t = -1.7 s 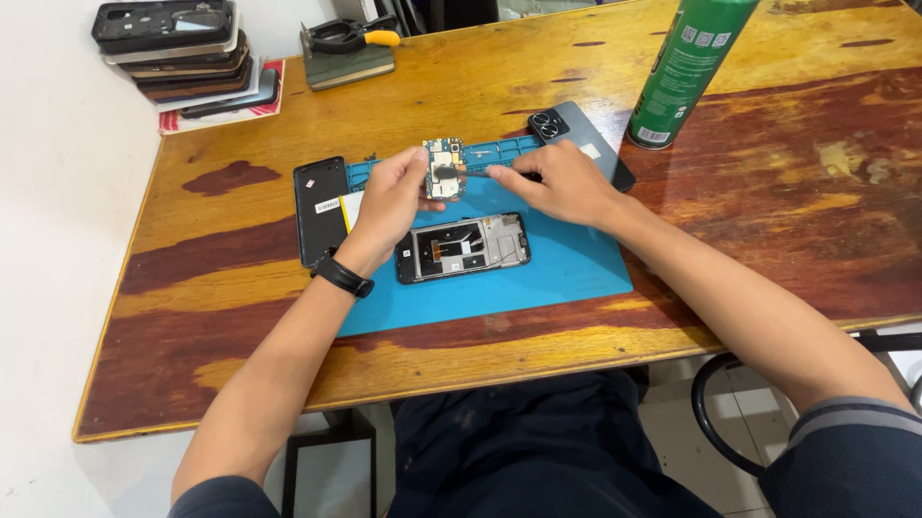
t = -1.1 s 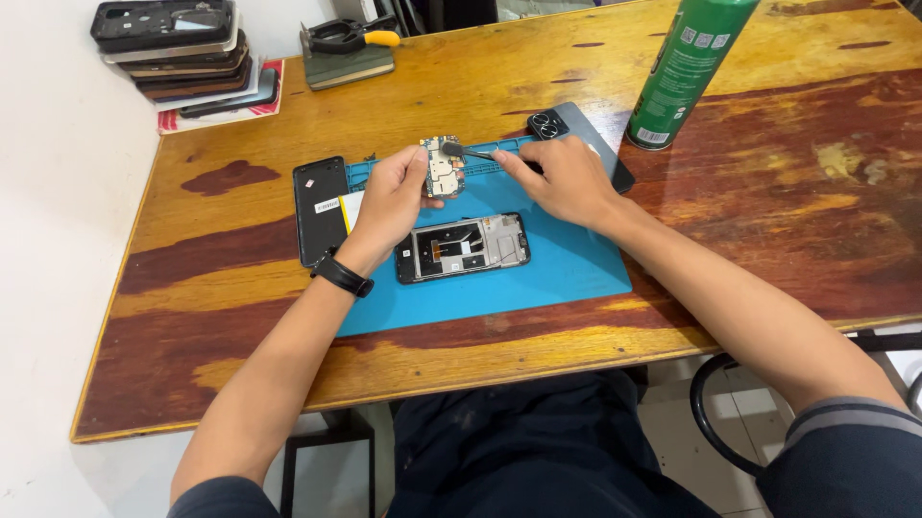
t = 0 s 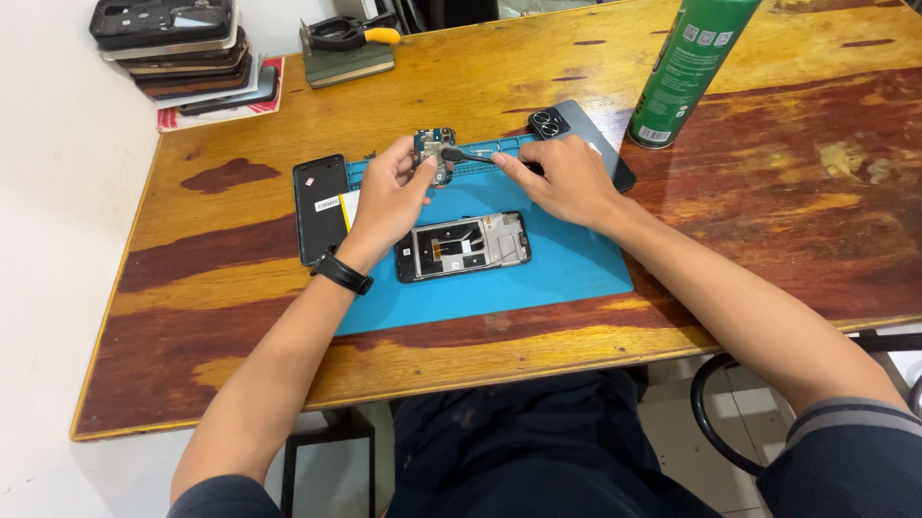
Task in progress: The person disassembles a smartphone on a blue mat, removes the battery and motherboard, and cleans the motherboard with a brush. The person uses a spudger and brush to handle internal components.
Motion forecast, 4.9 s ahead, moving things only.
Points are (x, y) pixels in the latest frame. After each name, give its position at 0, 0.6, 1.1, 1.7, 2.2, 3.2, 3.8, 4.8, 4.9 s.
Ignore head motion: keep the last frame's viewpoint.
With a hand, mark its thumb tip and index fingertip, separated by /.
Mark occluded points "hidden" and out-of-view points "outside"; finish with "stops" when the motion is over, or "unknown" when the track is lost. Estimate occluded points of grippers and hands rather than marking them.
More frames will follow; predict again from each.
phone motherboard: (434, 155) (423, 147) (432, 159) (445, 177) (442, 173) (443, 182) (443, 179) (434, 169) (429, 165)
small black brush: (498, 161) (503, 150) (490, 172) (493, 162) (493, 166) (486, 180) (488, 174) (496, 179) (494, 168)
left hand: (435, 159)/(443, 151) (403, 154)/(419, 139) (421, 172)/(416, 176) (437, 189)/(426, 198) (436, 184)/(421, 192) (437, 198)/(409, 200) (434, 193)/(409, 194) (421, 175)/(406, 182) (421, 175)/(399, 182)
right hand: (498, 158)/(533, 186) (504, 147)/(532, 176) (491, 168)/(525, 190) (495, 160)/(528, 186) (494, 163)/(528, 188) (484, 181)/(524, 203) (488, 176)/(525, 199) (496, 180)/(534, 197) (499, 171)/(523, 180)

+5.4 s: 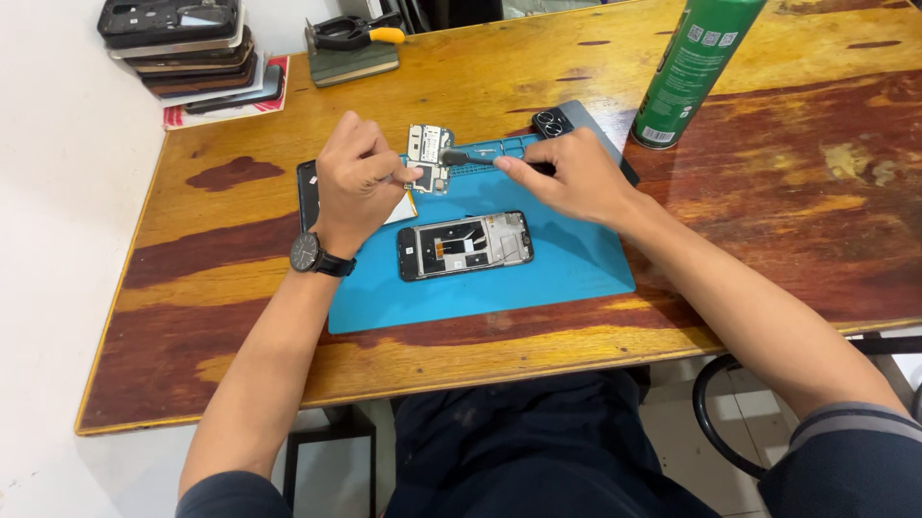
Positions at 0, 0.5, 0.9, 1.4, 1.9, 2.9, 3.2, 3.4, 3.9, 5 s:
small black brush: (500, 163) (494, 171) (489, 181) (484, 182) (483, 188) (488, 185) (480, 191) (493, 181) (500, 174) (499, 155)
left hand: (419, 167)/(396, 175) (416, 162)/(403, 173) (413, 167)/(419, 171) (414, 167)/(419, 156) (415, 169)/(427, 160) (417, 162)/(418, 156) (419, 164)/(422, 160) (428, 155)/(416, 157) (426, 161)/(421, 157) (453, 178)/(444, 162)
right hand: (503, 166)/(527, 177) (496, 172)/(523, 188) (490, 182)/(514, 190) (486, 183)/(519, 199) (482, 188)/(516, 205) (485, 186)/(519, 204) (482, 192)/(518, 212) (492, 182)/(532, 206) (496, 174)/(543, 194) (500, 157)/(526, 178)

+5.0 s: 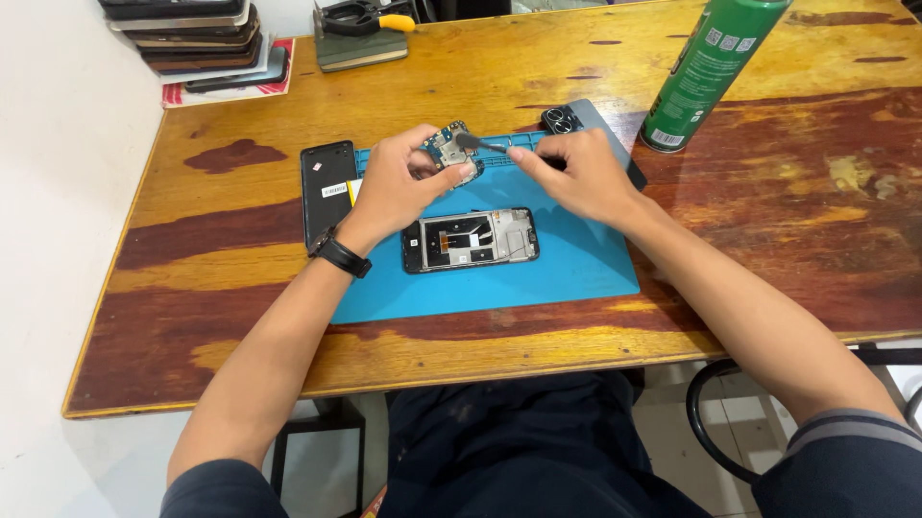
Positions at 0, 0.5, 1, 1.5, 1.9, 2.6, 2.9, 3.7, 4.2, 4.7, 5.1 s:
phone motherboard: (452, 151) (446, 153) (444, 158) (440, 163) (442, 171) (442, 169) (427, 161) (450, 193) stops
small black brush: (514, 151) (508, 159) (495, 176) (494, 181) (512, 168) (497, 171) (527, 146) (514, 156) (512, 162) stops
white phone battery with yellow edges: (357, 190) (357, 190) (357, 190) (357, 190) (357, 190) (357, 190) (357, 190) (357, 190) (387, 199) (388, 190) (397, 188)
left hand: (467, 172)/(458, 155) (466, 175)/(458, 158) (471, 179)/(462, 162) (470, 183)/(458, 172) (466, 189)/(456, 181) (466, 183)/(465, 178) (448, 171)/(443, 157) (459, 195)/(446, 174) (407, 227)/(369, 187) (406, 221)/(377, 173) (409, 216)/(402, 158)
right hand: (515, 154)/(539, 176) (506, 163)/(529, 180) (498, 182)/(526, 193) (496, 189)/(522, 193) (512, 173)/(532, 175) (503, 173)/(522, 178) (526, 150)/(549, 160) (514, 158)/(537, 166) (510, 164)/(537, 169) stops

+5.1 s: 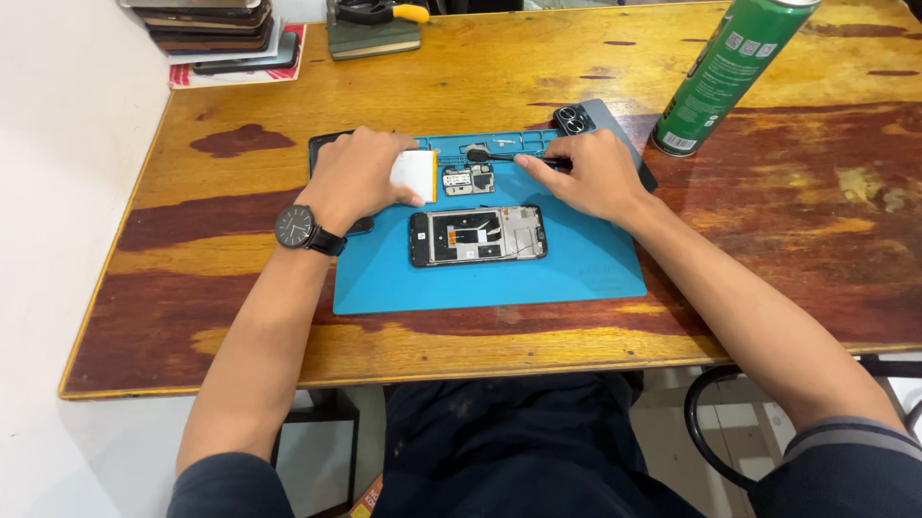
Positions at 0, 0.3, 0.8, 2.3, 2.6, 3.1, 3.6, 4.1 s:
small black brush: (521, 160) (521, 160) (521, 162) (525, 162) (526, 156) (532, 136) (517, 152) (506, 175)
white phone battery with yellow edges: (408, 176) (406, 173) (412, 176) (507, 153) (511, 157) (481, 136) (457, 135) (444, 140)
left hand: (417, 205)/(413, 146) (403, 160)/(413, 139) (427, 164)/(412, 152) (479, 158)/(481, 130) (483, 161)/(485, 133) (458, 134)/(462, 110) (427, 104)/(451, 101) (405, 95)/(465, 99)
right hand: (521, 164)/(546, 166) (521, 165)/(545, 167) (521, 165)/(547, 170) (524, 179)/(511, 174) (524, 174)/(512, 177) (541, 132)/(542, 176) (522, 156)/(542, 186) (508, 178)/(536, 204)

